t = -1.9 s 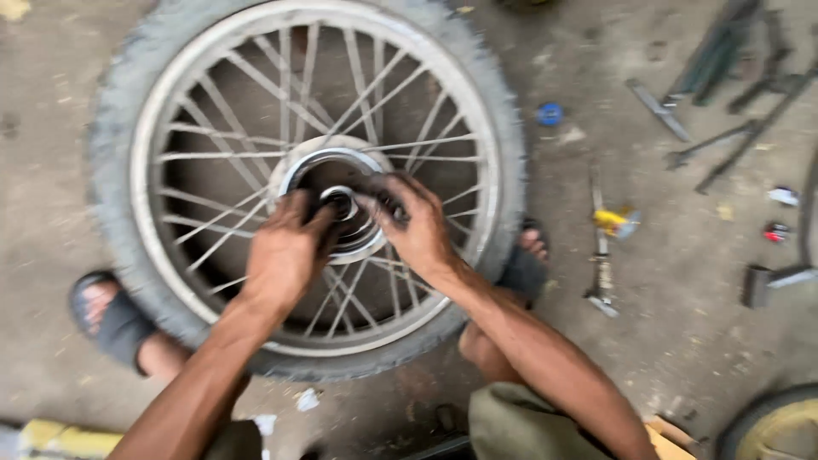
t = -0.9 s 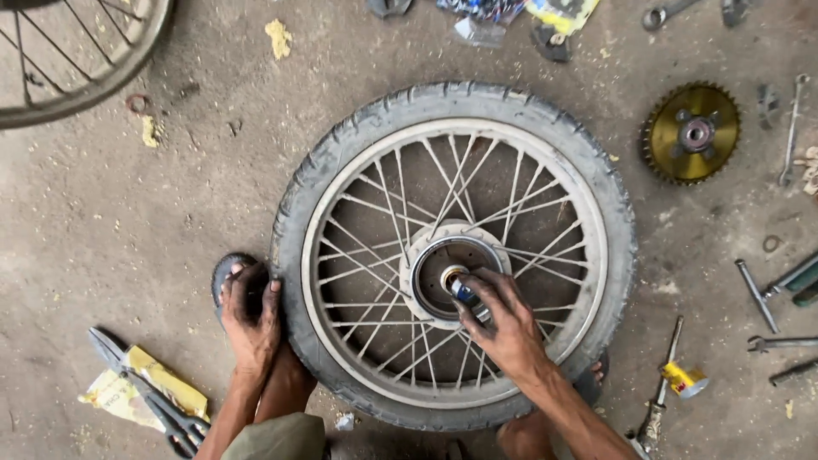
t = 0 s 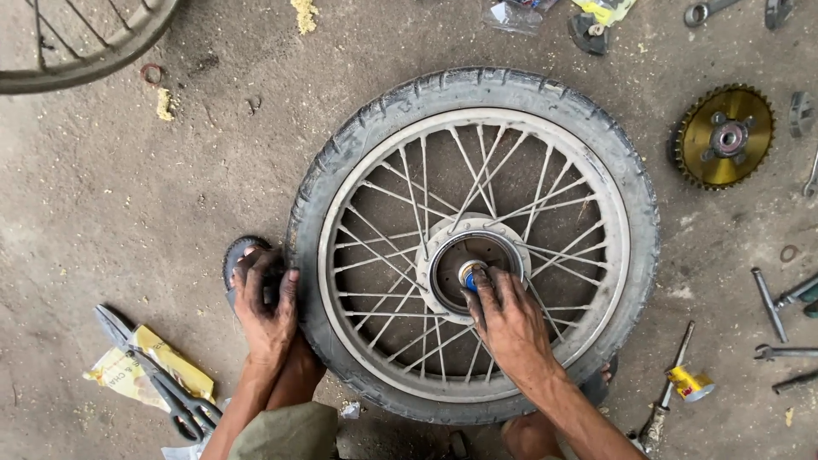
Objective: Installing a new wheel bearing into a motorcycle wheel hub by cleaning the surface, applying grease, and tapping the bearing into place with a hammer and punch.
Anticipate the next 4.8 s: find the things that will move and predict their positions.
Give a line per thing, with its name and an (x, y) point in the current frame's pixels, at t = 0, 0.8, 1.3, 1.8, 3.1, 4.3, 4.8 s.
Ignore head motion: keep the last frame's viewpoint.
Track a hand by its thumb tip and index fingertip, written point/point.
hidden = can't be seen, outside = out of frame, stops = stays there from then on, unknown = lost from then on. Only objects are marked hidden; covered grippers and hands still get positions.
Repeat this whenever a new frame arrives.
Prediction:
blue sealed wheel bearing: (472, 280) (471, 277) (453, 276) (470, 281) (480, 280) (474, 266) (474, 266)
left hand: (303, 267)/(283, 252) (444, 297)/(470, 285) (425, 297)/(449, 278) (456, 304)/(472, 282) (472, 300)/(469, 279) (144, 365)/(145, 365) (384, 205)/(381, 180)
right hand: (468, 297)/(475, 278) (494, 302)/(504, 268) (486, 302)/(495, 268) (484, 301)/(495, 268) (492, 306)/(502, 264) (511, 292)/(494, 265) (480, 296)/(487, 257)

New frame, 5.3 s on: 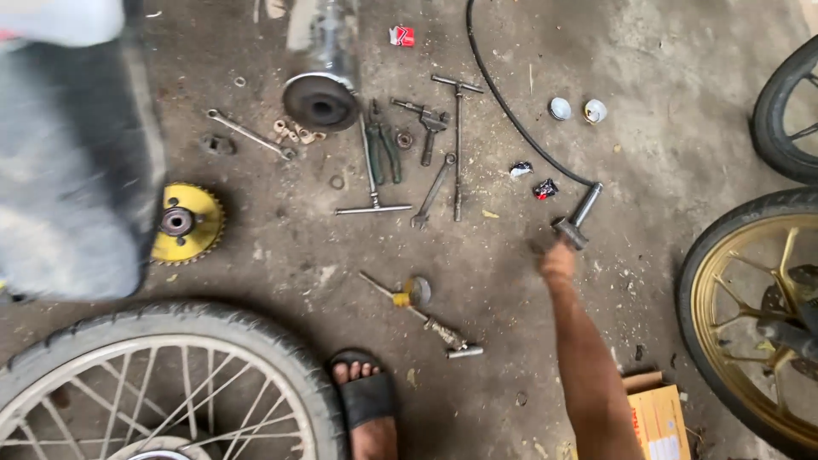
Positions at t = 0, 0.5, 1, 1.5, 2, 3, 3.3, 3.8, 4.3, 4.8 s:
metal-handled hammer: (575, 224) (507, 290) (391, 404) outside outside outside outside outside outside outside
right hand: (526, 255)/(538, 244) (447, 281)/(451, 273) (347, 390)/(341, 362) outside outside outside outside outside outside outside

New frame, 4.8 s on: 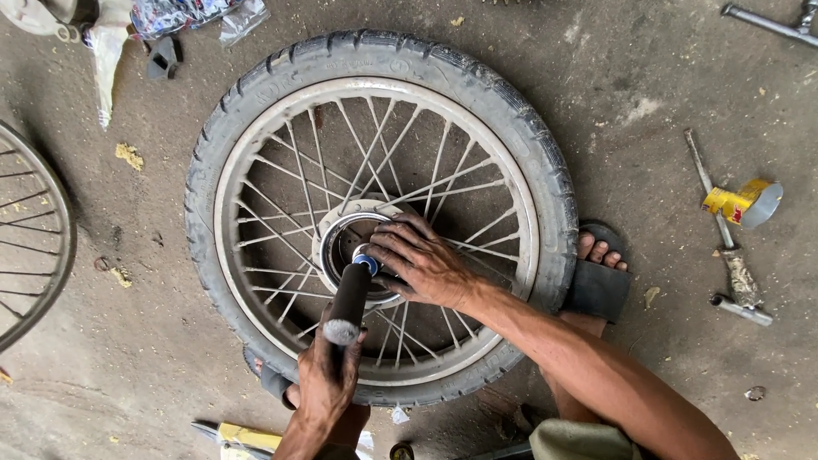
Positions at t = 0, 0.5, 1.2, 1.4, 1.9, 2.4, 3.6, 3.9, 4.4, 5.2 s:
metal-handled hammer: (345, 313) (344, 301) (347, 329) (364, 297) (346, 313) (353, 322) (361, 295) (350, 299) (359, 295) (343, 329)
left hand: (360, 342)/(327, 309) (356, 334)/(337, 311) (357, 350)/(327, 318) (368, 328)/(343, 292) (348, 338)/(325, 307) (359, 343)/(330, 312) (365, 330)/(342, 296) (355, 328)/(334, 297) (360, 324)/(338, 290) (343, 358)/(324, 328)

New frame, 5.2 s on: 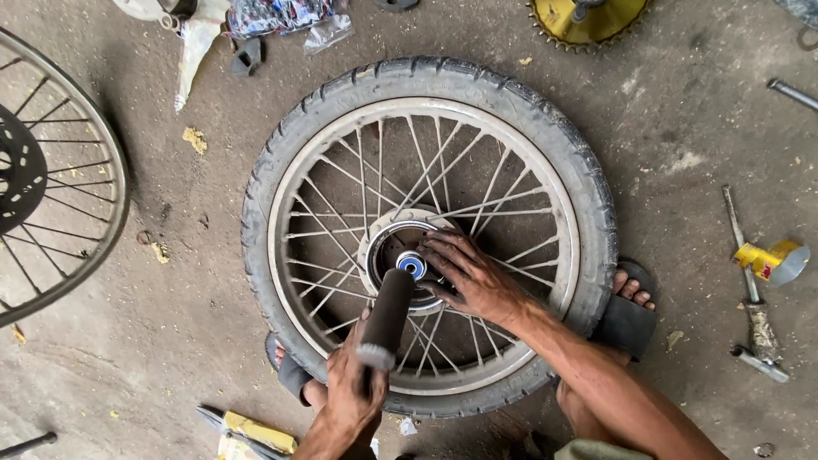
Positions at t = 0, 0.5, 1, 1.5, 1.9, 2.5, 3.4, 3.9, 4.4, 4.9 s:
metal-handled hammer: (382, 328) (375, 339) (393, 331) (396, 305) (376, 337) (389, 298) (399, 292) (372, 293) (413, 313) (398, 284)
long steel socket: (760, 363) (760, 363) (760, 363) (760, 363) (760, 363) (760, 363) (760, 363) (760, 363) (754, 367) (781, 381)
left hand: (378, 356)/(365, 324) (376, 372)/(358, 336) (387, 362)/(373, 320) (384, 332)/(378, 296) (378, 368)/(375, 375) (392, 333)/(376, 298) (396, 322)/(381, 283) (373, 334)/(362, 310) (406, 345)/(392, 304) (397, 325)/(383, 286)
right hand: (425, 287)/(421, 248) (438, 280)/(432, 238) (448, 269)/(437, 236) (449, 269)/(437, 236) (450, 269)/(437, 237) (449, 269)/(434, 237) (455, 266)/(443, 228) (701, 291)/(710, 282) (753, 377)/(784, 357) (761, 390)/(771, 388)

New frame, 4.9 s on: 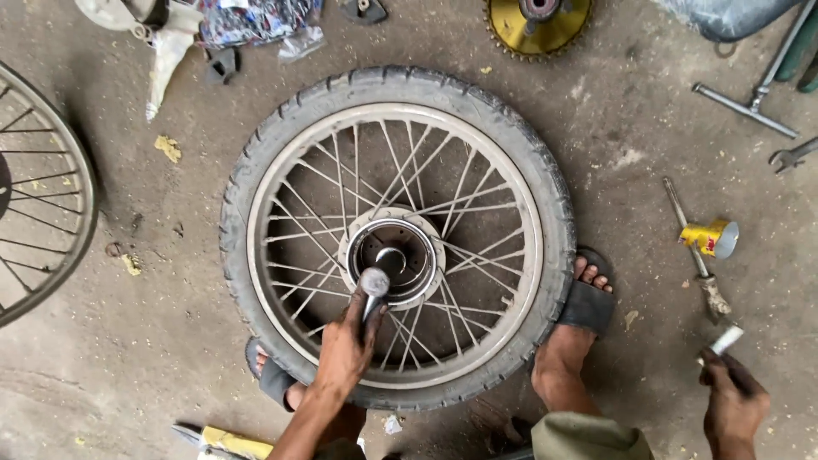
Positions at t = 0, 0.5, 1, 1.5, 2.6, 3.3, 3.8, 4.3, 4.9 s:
metal-handled hammer: (377, 279) (371, 275) (363, 282) (370, 290) (386, 309) (374, 302) (359, 296) (385, 304) (351, 287)
long steel socket: (721, 345) (675, 303) (525, 312) (520, 309) (559, 271) (536, 277) stops
left hand: (378, 318)/(363, 281) (369, 320)/(359, 280) (365, 315)/(352, 280) (359, 342)/(349, 300) (367, 345)/(361, 306) (367, 333)/(356, 299) (359, 333)/(350, 311) (374, 338)/(363, 300) (354, 329)/(342, 301)
right hand: (705, 355)/(713, 352) (659, 314)/(668, 296) (527, 326)/(525, 301) (515, 326)/(516, 303) (556, 278)/(557, 285) (537, 283)/(537, 280) (535, 287)/(537, 276) stops

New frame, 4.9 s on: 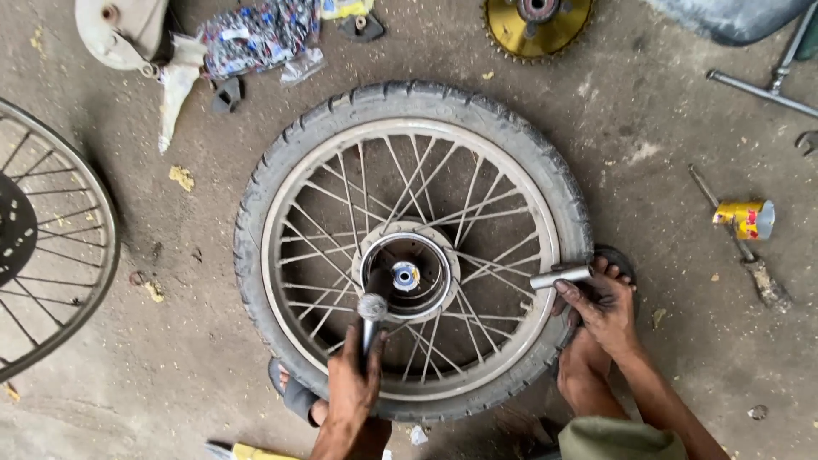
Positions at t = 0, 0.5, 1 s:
metal-handled hammer: (373, 303) (396, 304) (402, 301)
left hand: (379, 345)/(365, 318) (394, 341)/(378, 304) (390, 351)/(379, 309)

